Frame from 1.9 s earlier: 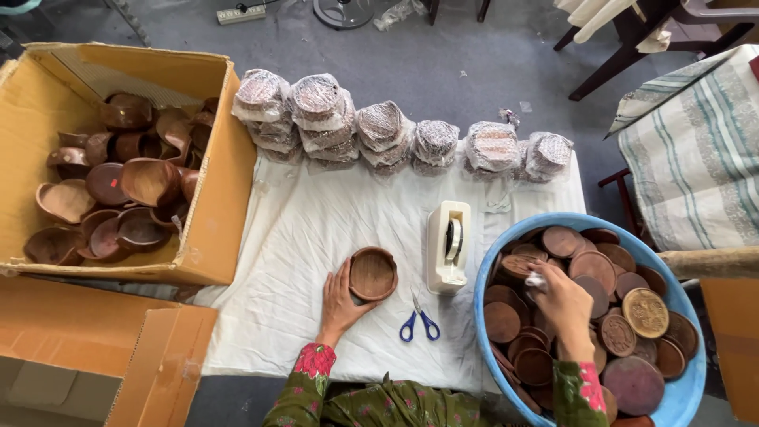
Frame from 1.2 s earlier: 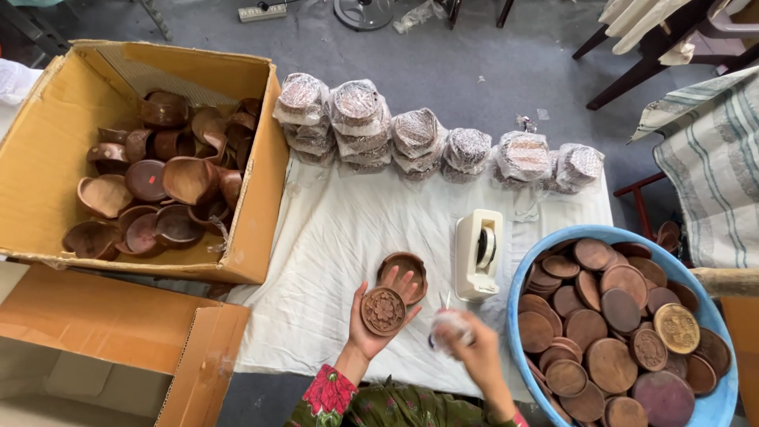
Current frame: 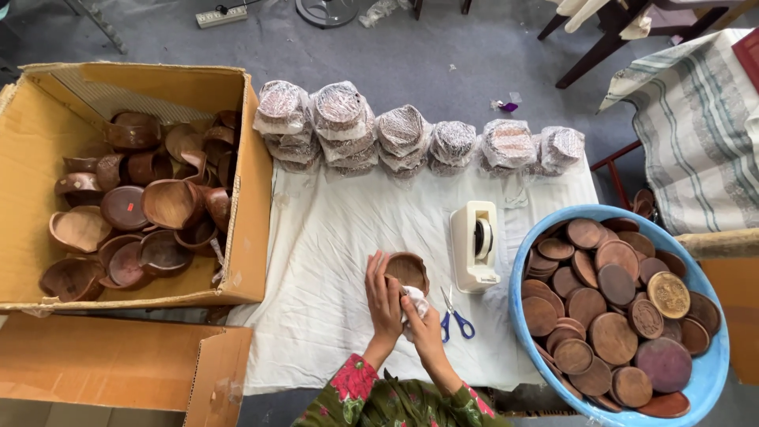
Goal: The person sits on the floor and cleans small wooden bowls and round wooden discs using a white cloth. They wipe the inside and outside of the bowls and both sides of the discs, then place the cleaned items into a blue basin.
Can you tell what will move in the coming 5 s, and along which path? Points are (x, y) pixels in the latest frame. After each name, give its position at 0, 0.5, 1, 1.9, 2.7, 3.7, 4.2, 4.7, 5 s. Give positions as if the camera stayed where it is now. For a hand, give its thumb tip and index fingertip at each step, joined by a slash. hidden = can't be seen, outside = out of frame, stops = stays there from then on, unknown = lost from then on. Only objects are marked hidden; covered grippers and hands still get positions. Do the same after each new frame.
white cloth: (414, 306) (438, 287) (435, 288) (434, 303) (423, 316) (616, 295) (618, 300) (631, 277) (655, 300)
brown flower-carved wooden disc: (395, 302) (406, 288) (423, 289) (414, 287) (404, 279) stops
plain reddish wooden disc: (617, 260) (617, 260) (617, 260) (617, 260) (617, 260) (617, 260) (617, 260) (613, 265) (614, 277)
left hand: (394, 281)/(387, 256) (391, 284)/(402, 275) (451, 342)/(434, 282) (415, 314)/(411, 290) (381, 325)/(379, 309) (393, 324)/(393, 310) (396, 324)/(396, 311) (394, 323)/(395, 312) (392, 313)/(393, 302)
right hand: (407, 301)/(399, 302) (425, 288)/(432, 272) (453, 282)/(434, 273) (429, 302)/(433, 295) (408, 319)/(424, 285) (605, 281)/(630, 278) (602, 288)/(615, 299) (610, 270)/(650, 269) (630, 288)/(640, 290)

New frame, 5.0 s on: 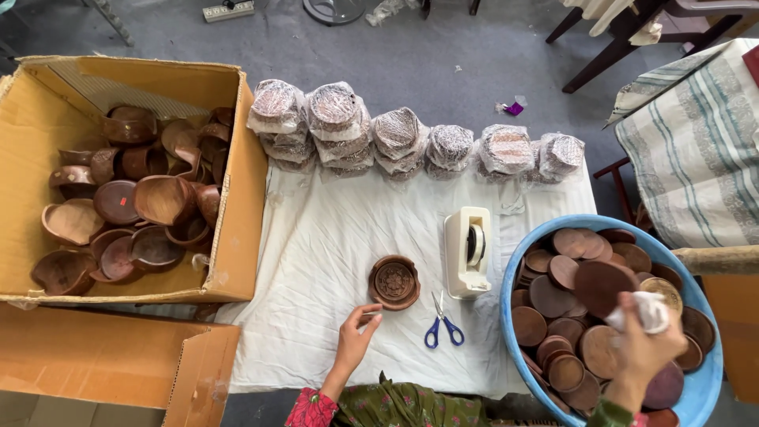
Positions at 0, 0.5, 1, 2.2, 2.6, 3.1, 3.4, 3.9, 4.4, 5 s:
white cloth: (645, 312) (469, 295) (425, 298) (388, 329) (393, 324) (575, 313) (609, 337) (632, 319) (632, 286) (483, 318)
plain reddish wooden disc: (605, 287) (397, 339) (413, 332) (388, 292) (391, 292) (593, 291) (580, 296) stops
golden carved wooden disc: (663, 295) (663, 295) (663, 295) (663, 295) (663, 295) (663, 295) (663, 295) (663, 295) (652, 290) (497, 322)
left hand: (378, 316)/(380, 305) (374, 290)/(411, 281) (400, 315)/(401, 274) (365, 312)/(365, 298) (370, 290)/(368, 282) (371, 302)/(374, 297) (368, 301)/(370, 295) (367, 302)/(370, 296) (367, 302)/(371, 297) (374, 294)/(391, 291)
right hand: (620, 299)/(631, 300) (458, 301)/(459, 281) (428, 314)/(411, 296) (399, 330)/(387, 308) (404, 319)/(393, 302) (573, 317)/(586, 301) (601, 346)/(622, 340) (631, 327)/(646, 327) (612, 288)/(648, 286) (492, 316)/(497, 303)

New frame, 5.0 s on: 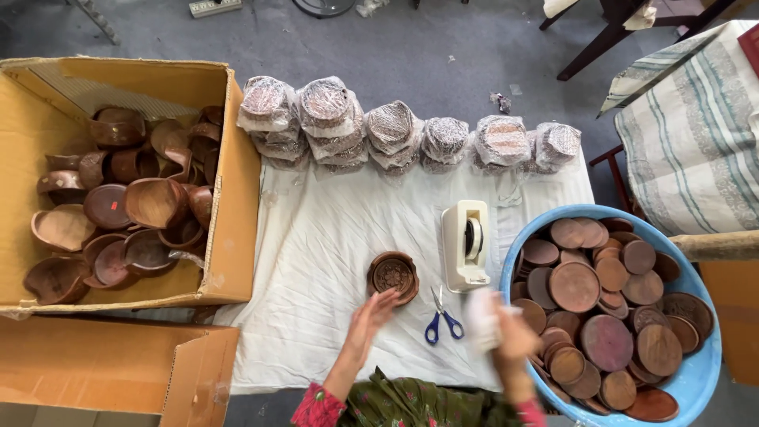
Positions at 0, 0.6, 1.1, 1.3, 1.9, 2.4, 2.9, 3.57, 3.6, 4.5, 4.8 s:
white cloth: (482, 318) (382, 317) (391, 318) (377, 333) (421, 316) (420, 318) (359, 361) (408, 321) (410, 320) (422, 282) (394, 293)
golden carved wooden disc: (496, 323) (385, 336) (395, 346) (396, 343) (400, 334) (399, 346) (364, 335) (378, 345) (378, 343) (399, 322) (393, 320)
left hand: (372, 294)/(390, 291) (370, 293)/(409, 279) (358, 290)/(403, 272) (363, 289)/(404, 267) (457, 356)/(411, 288) (364, 303)/(392, 292) (333, 307)/(366, 283) (387, 337)/(371, 289) (384, 330)/(373, 291) (376, 312)/(397, 282) (422, 349)/(402, 288)
right hand: (491, 316)/(496, 302) (372, 342)/(379, 293) (400, 324)/(397, 289) (387, 351)/(380, 313) (431, 320)/(415, 305) (421, 322)/(417, 305) (371, 380)/(366, 332) (405, 332)/(404, 319) (409, 329)/(408, 317) (418, 308)/(415, 290) (427, 308)/(401, 297)

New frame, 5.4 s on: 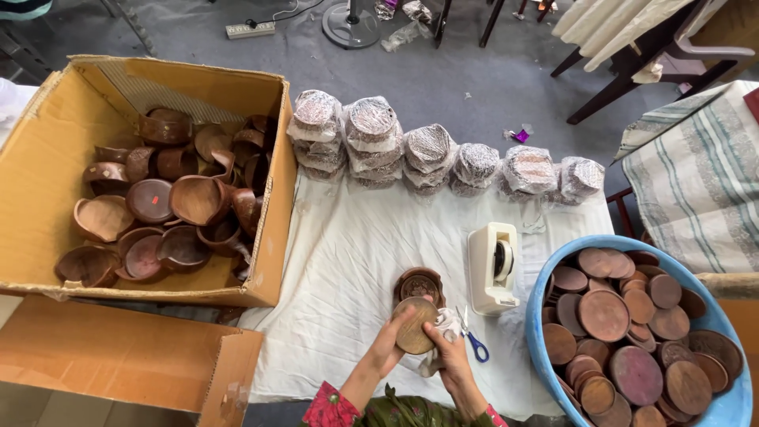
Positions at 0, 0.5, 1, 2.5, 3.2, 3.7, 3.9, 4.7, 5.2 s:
white cloth: (445, 330) (445, 312) (451, 333) (421, 333) (426, 324) (438, 325) (435, 323) (443, 323) (612, 361)
golden carved wooden disc: (415, 325) (427, 315) (418, 326) (423, 293) (429, 284) (427, 281) (430, 278) (438, 306) (650, 289)
left hand: (415, 310)/(425, 297) (443, 349)/(431, 290) (421, 311)/(406, 285) (407, 317)/(404, 296) (418, 339)/(412, 301) (423, 336)/(418, 300) (424, 338)/(419, 300) (413, 318)/(408, 295) (389, 307)/(392, 300)
right hand: (431, 325)/(431, 314) (458, 317)/(429, 302) (431, 327)/(432, 317) (426, 337)/(421, 321) (426, 332)/(427, 312) (446, 324)/(441, 296) (443, 331)/(434, 302) (446, 323)/(446, 308) (611, 360)/(627, 362)

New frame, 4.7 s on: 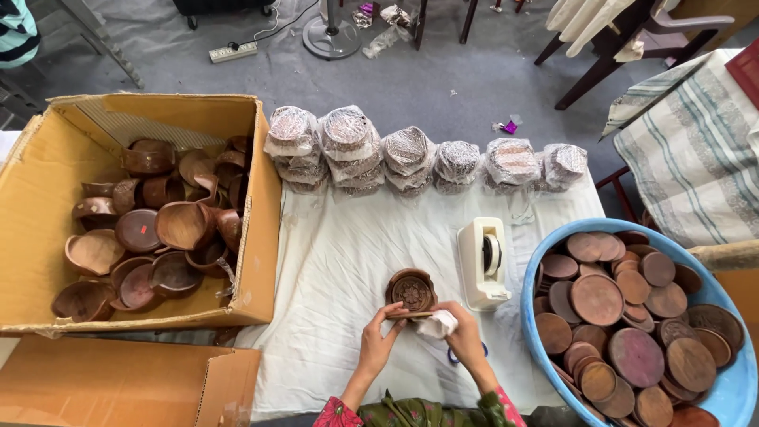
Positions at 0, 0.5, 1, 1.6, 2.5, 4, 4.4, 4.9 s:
white cloth: (436, 324) (609, 346) (719, 355) (680, 338) (693, 346) (587, 279) stops
golden carved wooden disc: (410, 314) (599, 294) (566, 278) stops
left hand: (406, 323)/(399, 300) (381, 313)/(385, 306) (382, 311)/(387, 308) (377, 310)/(384, 308) (377, 311)/(384, 309) stops
right hand: (440, 324)/(438, 309) (609, 345)/(624, 345) (720, 361)/(750, 363) (675, 346)/(712, 334) (682, 345)/(698, 346) (564, 287)/(597, 265) (556, 288)/(588, 265) (559, 291)/(588, 267)

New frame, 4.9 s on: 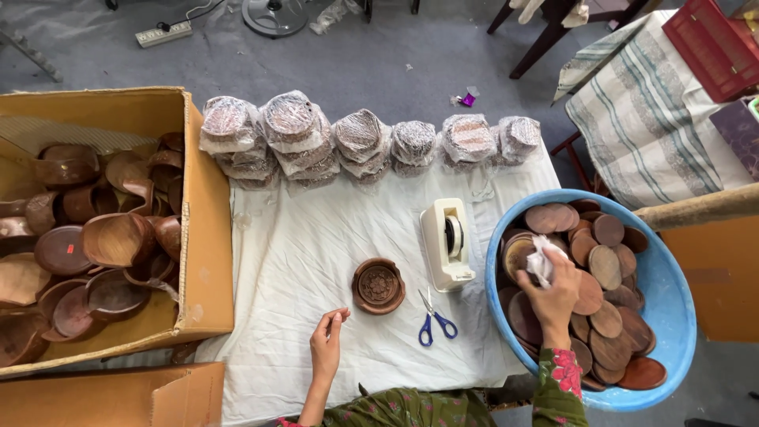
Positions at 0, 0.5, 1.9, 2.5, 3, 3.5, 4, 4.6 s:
white cloth: (544, 259) (557, 263) (372, 317) (387, 302) (394, 312) (441, 291) (360, 325) (382, 312)
dark brown wooden disc: (528, 261) hidden (374, 328) (386, 326) (362, 336) (415, 307) (369, 341) (380, 325)
left hand: (337, 314)/(345, 309) (336, 315)/(343, 309) (353, 304)/(378, 283) (360, 321)/(385, 287) (399, 338)/(363, 283) (348, 302)/(360, 285) (355, 313)/(378, 291) (358, 321)/(357, 278)
right hand: (518, 273)/(544, 248) (526, 269)/(555, 249) (370, 352)/(370, 299) (384, 317)/(380, 286) (393, 321)/(386, 323) (431, 298)/(434, 283) (364, 340)/(364, 301) (393, 323)/(371, 317)

